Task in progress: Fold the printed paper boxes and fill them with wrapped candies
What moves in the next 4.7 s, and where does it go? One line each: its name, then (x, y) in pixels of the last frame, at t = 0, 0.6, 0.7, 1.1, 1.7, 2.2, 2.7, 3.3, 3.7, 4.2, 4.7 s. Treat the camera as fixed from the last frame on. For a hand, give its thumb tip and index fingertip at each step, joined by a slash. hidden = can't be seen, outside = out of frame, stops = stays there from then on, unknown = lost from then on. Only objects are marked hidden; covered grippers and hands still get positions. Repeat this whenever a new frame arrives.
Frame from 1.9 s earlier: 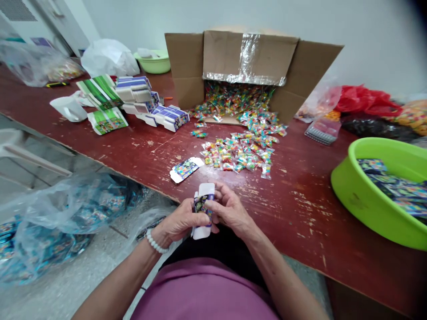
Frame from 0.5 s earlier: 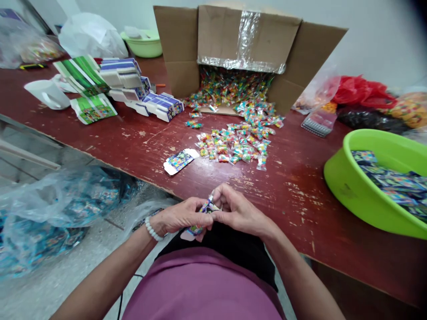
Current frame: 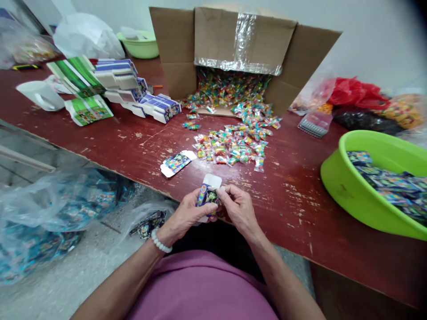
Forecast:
dark printed paper candy box: (207, 198) (212, 202) (212, 202) (211, 211) (209, 214) (207, 215) (205, 214) (201, 201) (200, 196) (206, 201) (210, 205)
green wrapped candy: hidden hidden hidden hidden hidden hidden hidden (243, 159) (244, 171) (229, 196) hidden
right hand: (216, 191)/(218, 200) (219, 195)/(223, 183) (219, 196)/(221, 185) (219, 193)/(215, 195) (219, 196)/(217, 197) (212, 200)/(213, 199) (211, 200)/(214, 204) (245, 160)/(244, 153) (252, 168)/(252, 170) (237, 192)/(235, 193) (229, 197)/(227, 199)

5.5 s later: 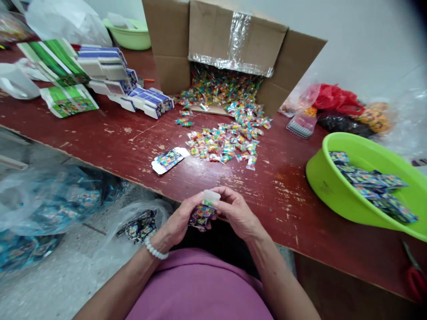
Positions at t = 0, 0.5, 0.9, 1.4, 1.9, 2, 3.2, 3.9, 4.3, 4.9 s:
dark printed paper candy box: (203, 214) (200, 215) (200, 213) (184, 220) hidden hidden hidden hidden hidden hidden
dark printed paper candy box: (169, 159) (169, 159) (169, 159) (169, 159) (169, 159) (169, 159) (195, 217) (194, 221) (194, 221) (204, 200)
left hand: (204, 193)/(215, 204) (200, 189)/(216, 204) (199, 188)/(212, 207) (186, 198)/(194, 201) (160, 179)/(151, 167) (172, 168)/(160, 156) (195, 224)/(211, 222) (201, 217)/(210, 228) (207, 218)/(209, 231) (209, 208)/(207, 202)
right hand: (211, 202)/(210, 195) (212, 203)/(206, 205) (204, 199)/(206, 200) (190, 216)/(189, 203) (201, 202)/(200, 193) (202, 202)/(201, 194) (206, 203)/(209, 188) (207, 208)/(208, 209) (208, 217)/(210, 213) (210, 196)/(211, 204)

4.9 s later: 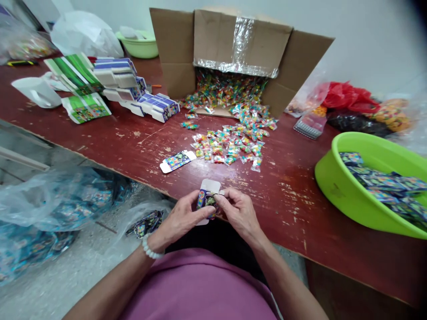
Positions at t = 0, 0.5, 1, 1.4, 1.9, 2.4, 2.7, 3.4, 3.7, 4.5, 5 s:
dark printed paper candy box: (208, 201) (206, 210) (204, 217) (201, 217) (203, 217) (203, 205) (196, 201) (213, 209) (215, 217) (206, 218) (201, 216)
colorful wrapped candy: (256, 164) (256, 164) (256, 164) (256, 164) (256, 164) (257, 162) (257, 170) (225, 193) (223, 200) hidden hidden
left hand: (214, 209)/(212, 203) (207, 206)/(209, 197) (208, 206)/(208, 193) (200, 192)/(217, 204) (205, 194)/(218, 202) (211, 200)/(209, 194) (203, 195)/(200, 182) (212, 216)/(214, 196) (218, 225)/(222, 209) (210, 201)/(214, 202) (209, 196)/(217, 196)
right hand: (215, 197)/(216, 206) (215, 199)/(212, 198) (212, 199)/(215, 196) (213, 200)/(209, 202) (213, 200)/(210, 204) (255, 163)/(256, 156) (254, 164)/(257, 163) (230, 191)/(234, 191) (226, 196)/(225, 198) (215, 203)/(215, 205) (211, 206)/(211, 206)

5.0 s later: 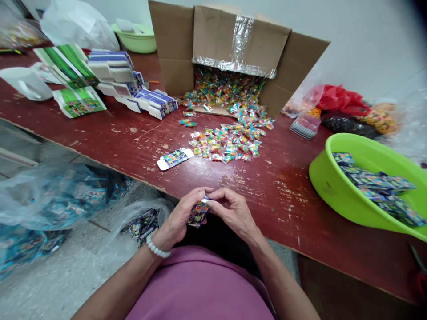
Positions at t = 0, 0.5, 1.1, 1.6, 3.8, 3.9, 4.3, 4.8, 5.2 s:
dark printed paper candy box: (198, 212) (190, 214) hidden hidden hidden hidden hidden hidden hidden
dark printed paper candy box: (175, 158) (175, 158) (175, 158) (174, 159) (190, 226) (190, 228) (190, 213) (200, 204) (201, 213)
left hand: (206, 192)/(214, 192) (198, 194)/(206, 190) (148, 181)/(146, 175) (172, 161)/(167, 157) (200, 235)/(204, 230) (200, 240)/(202, 235) (205, 219)/(204, 217) (206, 205)/(199, 184) (205, 203)/(204, 195)
right hand: (209, 202)/(209, 202) (201, 210)/(196, 205) (207, 200)/(206, 194) (207, 201)/(205, 198) (203, 226)/(202, 216) (203, 226)/(200, 218) (206, 211)/(205, 205) (210, 195)/(210, 194) (210, 198)/(210, 198)

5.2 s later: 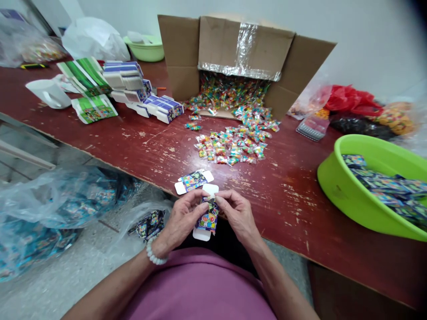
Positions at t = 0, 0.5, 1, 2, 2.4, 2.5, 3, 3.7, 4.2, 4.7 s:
dark printed paper candy box: (207, 214) (205, 220) (206, 217) (184, 236) (176, 232) (187, 218) (202, 216) (203, 216) (206, 222) (199, 221)
teal and green wrapped candy: hidden hidden hidden (235, 156) (239, 173) (234, 181) (224, 198) hidden hidden hidden
left hand: (211, 204)/(210, 197) (210, 201)/(209, 195) (206, 191)/(218, 215) (185, 236)/(191, 224) (174, 238)/(181, 232) (187, 222)/(192, 218) (209, 219)/(211, 210) (212, 201)/(217, 207) (213, 208)/(223, 211) (202, 195)/(215, 201)
right hand: (216, 199)/(215, 199) (216, 200)/(218, 202) (213, 198)/(214, 200) (234, 164)/(232, 164) (248, 167)/(247, 168) (242, 175)/(242, 176) (229, 190)/(229, 191) (214, 205)/(214, 195) (211, 214)/(211, 204) (211, 210)/(205, 212)

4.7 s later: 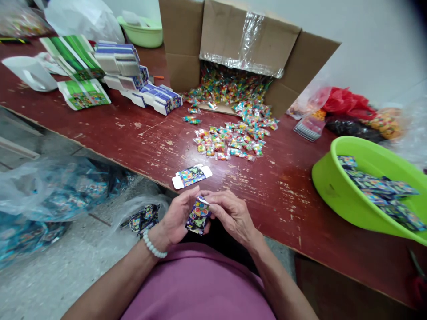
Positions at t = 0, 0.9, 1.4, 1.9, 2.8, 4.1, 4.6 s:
dark printed paper candy box: (198, 216) (163, 208) hidden hidden hidden hidden hidden
dark printed paper candy box: (192, 175) (192, 175) (192, 175) (195, 184) (197, 204) (199, 208) (211, 204)
left hand: (202, 190)/(214, 197) (164, 196)/(174, 189) (184, 182)/(177, 170) (193, 183)/(187, 181) (207, 222)/(207, 214) (215, 216)/(213, 215) (213, 205)/(203, 185)
right hand: (211, 205)/(205, 207) (204, 206)/(205, 194) (210, 194)/(210, 191) (212, 176)/(212, 170) (204, 203)/(207, 203) (214, 206)/(218, 180) (218, 194)/(221, 179)

